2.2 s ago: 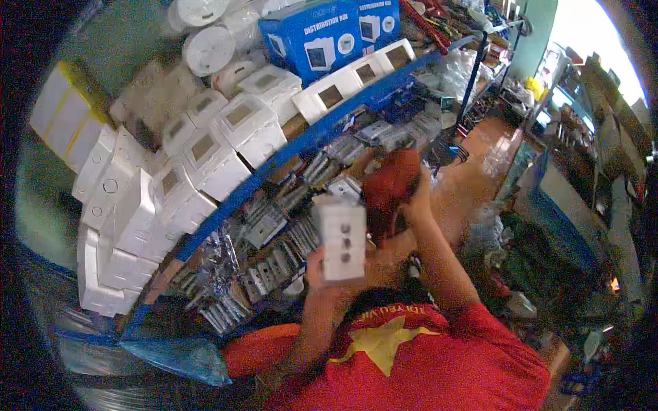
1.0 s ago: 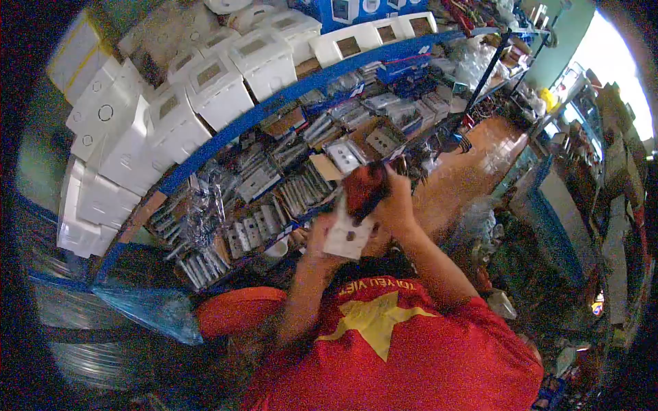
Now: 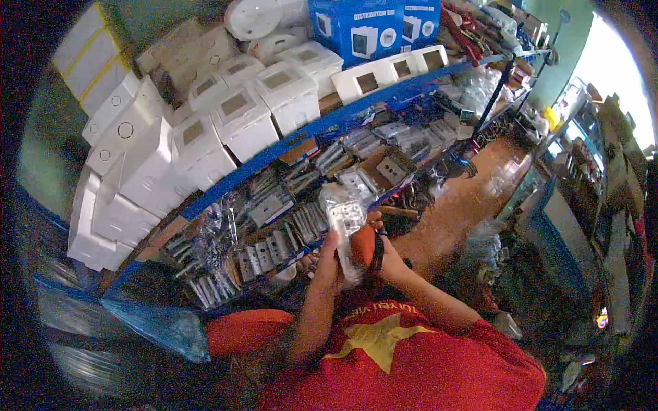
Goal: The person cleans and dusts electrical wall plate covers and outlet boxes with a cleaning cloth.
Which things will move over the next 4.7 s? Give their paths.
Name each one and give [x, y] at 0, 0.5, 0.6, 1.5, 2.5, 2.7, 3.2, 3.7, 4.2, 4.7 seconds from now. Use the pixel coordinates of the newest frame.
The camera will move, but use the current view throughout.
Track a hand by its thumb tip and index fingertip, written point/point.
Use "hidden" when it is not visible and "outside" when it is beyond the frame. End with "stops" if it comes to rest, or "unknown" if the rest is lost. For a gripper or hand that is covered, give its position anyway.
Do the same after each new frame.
orange cleaning cloth with black edge: [366, 247] [363, 229] [365, 228] [408, 209] [371, 226] [341, 241] [333, 249] [365, 259] [432, 206] [438, 194]
white wall plate in plastic wrap: [344, 226] [358, 270] [356, 269] [361, 248] [332, 190] [321, 190] [307, 207] [317, 207] [391, 201] [396, 180]
left hand: [329, 229]/[364, 218] [334, 227]/[362, 219] [335, 225]/[365, 217] [336, 239]/[362, 230] [337, 218]/[362, 194] [308, 213]/[346, 191] [286, 220]/[331, 198] [295, 201]/[315, 181] [382, 198]/[390, 199] [395, 178]/[379, 174]
right hand: [359, 254]/[356, 236] [366, 231]/[367, 194] [372, 226]/[370, 205] [411, 194]/[407, 191] [363, 257]/[358, 194] [345, 280]/[339, 218] [342, 295]/[328, 246] [381, 295]/[361, 280] [429, 218]/[425, 198] [449, 202]/[443, 193]

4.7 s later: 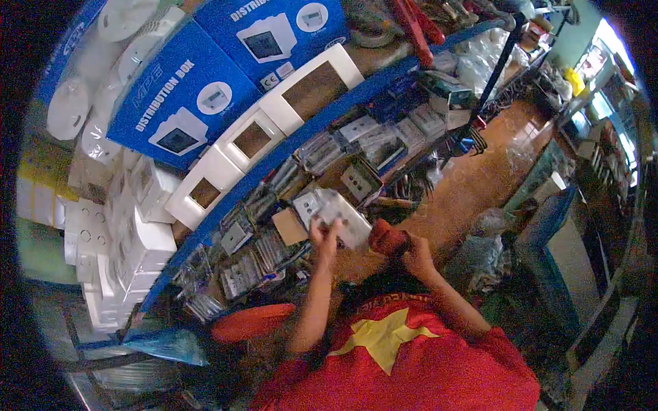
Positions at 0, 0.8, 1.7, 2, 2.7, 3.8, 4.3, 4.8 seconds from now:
orange cleaning cloth with black edge: [389, 239] [434, 235] [431, 234] [369, 244] [266, 338] [254, 363] [267, 375] [308, 362]
white wall plate in plastic wrap: [340, 219] [328, 198] [325, 205] [324, 210] hidden hidden hidden hidden
white three-hole wall plate in plastic wrap: [357, 183] [357, 183] [353, 184] [352, 217] [246, 290] [261, 316] [258, 322] [250, 328]
left hand: [335, 220]/[321, 211] [330, 193]/[311, 180] [337, 189]/[354, 177] [332, 240]/[355, 225] [232, 316]/[252, 303] [238, 332]/[262, 323] [230, 344]/[257, 330] [223, 342]/[244, 323]
right hand: [403, 249]/[397, 238] [446, 246]/[443, 230] [426, 236]/[420, 218] [350, 257]/[357, 214] [262, 356]/[249, 340] [241, 346]/[226, 340] [259, 365]/[242, 356] [310, 369]/[313, 344]

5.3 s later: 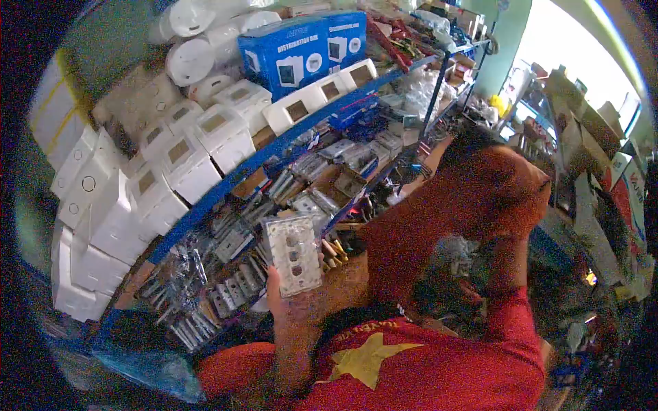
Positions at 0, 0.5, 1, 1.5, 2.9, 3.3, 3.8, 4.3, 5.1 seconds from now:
orange cleaning cloth with black edge: [463, 200] [446, 186] [334, 246] [332, 251] [348, 235] [313, 236] [316, 258] [351, 261] [407, 219]
white three-hole wall plate in plastic wrap: [294, 255] [307, 252] [334, 290] [331, 290] [310, 237] [328, 298] [288, 264] [306, 243] [389, 228]
left hand: [266, 268]/[295, 245] [279, 267]/[300, 250] [309, 263]/[328, 244] [321, 262]/[334, 239] [336, 256]/[309, 231] [293, 272]/[302, 251] [267, 256]/[283, 218] [286, 241]/[290, 226] [391, 235]/[378, 222]
right hand: [503, 191]/[494, 143] [431, 189]/[438, 156] [335, 231]/[331, 214] [337, 234]/[329, 214] [337, 236]/[332, 226] [302, 250]/[292, 225] [310, 298]/[292, 260] [336, 265]/[333, 234] [396, 214]/[392, 212]

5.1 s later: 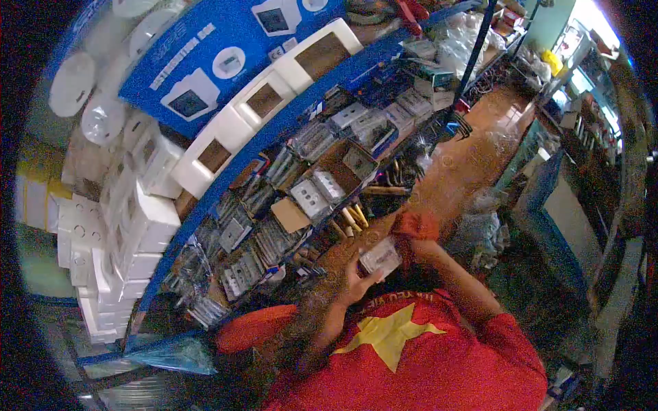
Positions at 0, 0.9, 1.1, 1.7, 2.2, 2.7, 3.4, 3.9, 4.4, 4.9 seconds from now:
orange cleaning cloth with black edge: [414, 231] [465, 219] [466, 222] [474, 230] [455, 217] [453, 219] [440, 131] [411, 176] [419, 192] [435, 204]
white three-hole wall plate in plastic wrap: [379, 258] [327, 181] [323, 178] hidden hidden hidden hidden hidden hidden hidden
white patterned wall plate in plastic wrap: [358, 162] [358, 162] [358, 162] [358, 163] [359, 164] [359, 160] [421, 194] [379, 113] [400, 117] [420, 123]
left hand: [379, 269]/[368, 247] [333, 197]/[335, 186] [340, 196]/[335, 189] [359, 166]/[344, 161] [353, 161]/[358, 165] [352, 146]/[359, 150] [419, 170]/[429, 162] [399, 169]/[415, 157] [397, 169]/[416, 150] [410, 160]/[430, 133]
right hand: [402, 224]/[398, 218] [470, 203]/[458, 202] [477, 209]/[465, 208] [485, 221]/[471, 224] [463, 203]/[458, 207] [465, 199]/[446, 210] [410, 173]/[407, 161] [389, 210]/[384, 183] [393, 221]/[393, 190] [411, 236]/[410, 204]

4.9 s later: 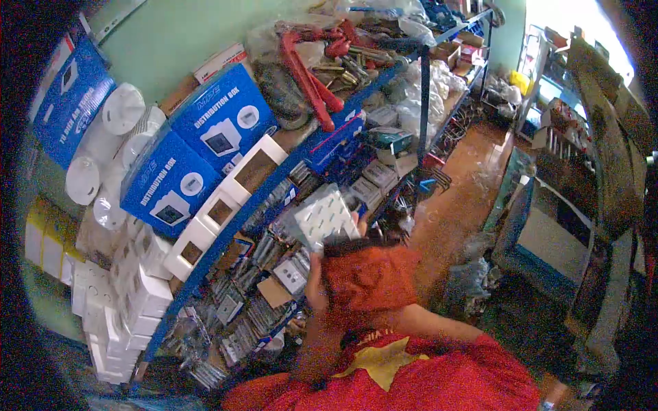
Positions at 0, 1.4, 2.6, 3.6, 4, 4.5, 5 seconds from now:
orange cleaning cloth with black edge: [369, 277] [388, 249] [379, 284] [454, 298] [455, 293] [426, 277] [458, 310]
white patterned wall plate in plastic wrap: [327, 219] [345, 243] [337, 258] [315, 255] [305, 256] hidden hidden
left hand: [313, 253]/[342, 223] [327, 261]/[356, 232] [320, 246]/[340, 237] [321, 256]/[311, 247] [329, 255]/[321, 245] [319, 241]/[314, 230] [318, 202]/[316, 199]
right hand: [350, 307]/[344, 281] [381, 265]/[362, 250] [366, 291]/[365, 280] [456, 295]/[455, 291] [452, 294]/[454, 285] [424, 274]/[430, 275] [456, 306]/[457, 303]

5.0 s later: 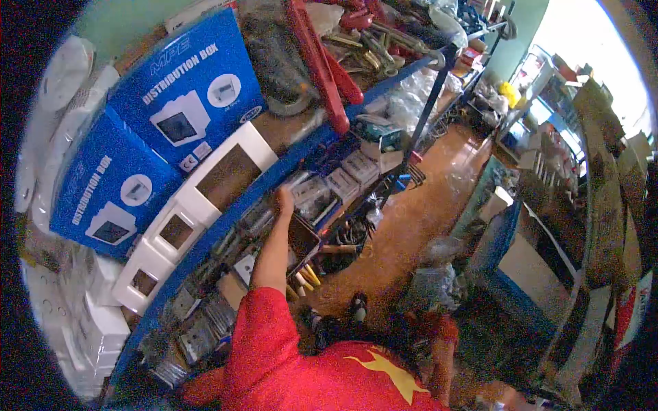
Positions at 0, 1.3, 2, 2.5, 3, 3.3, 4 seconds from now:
orange cleaning cloth with black edge: [434, 329] [266, 366] outside outside outside outside outside
white two-hole wall plate in plastic wrap: hidden [215, 366] [197, 403] outside outside outside outside
left hand: [288, 189]/[285, 186] [219, 393]/[230, 366] outside/[209, 404] outside/[201, 410] outside outside outside/[202, 407]
right hand: [433, 325]/[433, 321] [250, 388]/[244, 376] outside outside outside outside outside/[275, 408]

